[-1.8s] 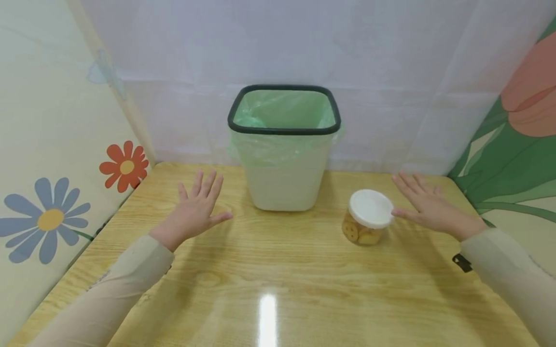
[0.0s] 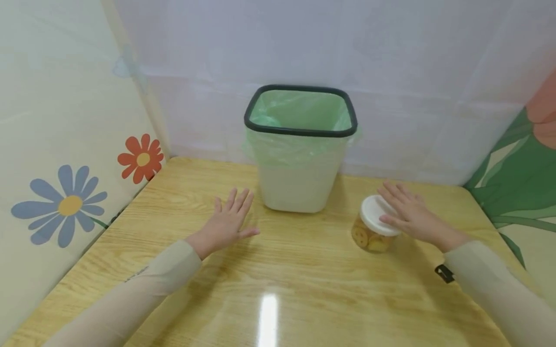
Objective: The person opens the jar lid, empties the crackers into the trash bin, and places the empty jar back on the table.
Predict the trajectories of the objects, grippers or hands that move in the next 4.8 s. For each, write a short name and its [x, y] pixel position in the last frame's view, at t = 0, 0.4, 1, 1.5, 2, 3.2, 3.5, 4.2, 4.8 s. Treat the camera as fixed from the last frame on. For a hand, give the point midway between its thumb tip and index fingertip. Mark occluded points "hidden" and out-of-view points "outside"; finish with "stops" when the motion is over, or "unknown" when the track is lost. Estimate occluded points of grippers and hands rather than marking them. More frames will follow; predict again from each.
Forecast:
clear plastic jar of crackers: [374, 233] [374, 233] [374, 233] [374, 233] [374, 233] [365, 236] [364, 236] [356, 237] [349, 238]
white round jar lid: [382, 214] [382, 214] [382, 214] [382, 214] [382, 214] [373, 217] [373, 217] [364, 218] [355, 218]
left hand: [246, 212] [249, 214] [258, 220] [262, 222] [267, 224] unknown
right hand: [370, 202] [365, 203] [360, 206] [358, 208] [355, 209] [347, 214] [346, 214] [338, 215] [330, 216]

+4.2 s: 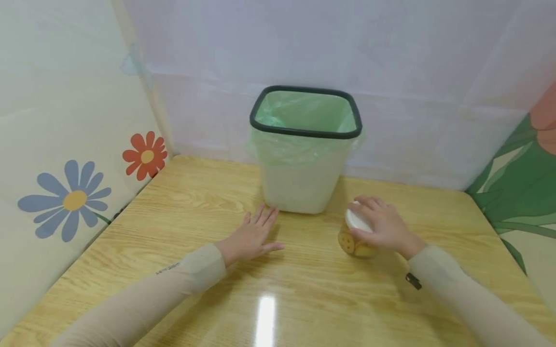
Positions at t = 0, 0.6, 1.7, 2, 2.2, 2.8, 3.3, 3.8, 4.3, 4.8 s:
clear plastic jar of crackers: [358, 239] [351, 239] [343, 239] [339, 238] [338, 238] [333, 238] [329, 238] [324, 239] [320, 239] [316, 239]
white round jar lid: [366, 220] [358, 220] [349, 219] [345, 219] [344, 219] [338, 219] [332, 219] [328, 220] [323, 220] [318, 219]
right hand: [340, 217] [332, 217] [323, 216] [319, 217] [317, 217] [313, 216] [306, 218] [303, 218] [298, 219] [294, 219]

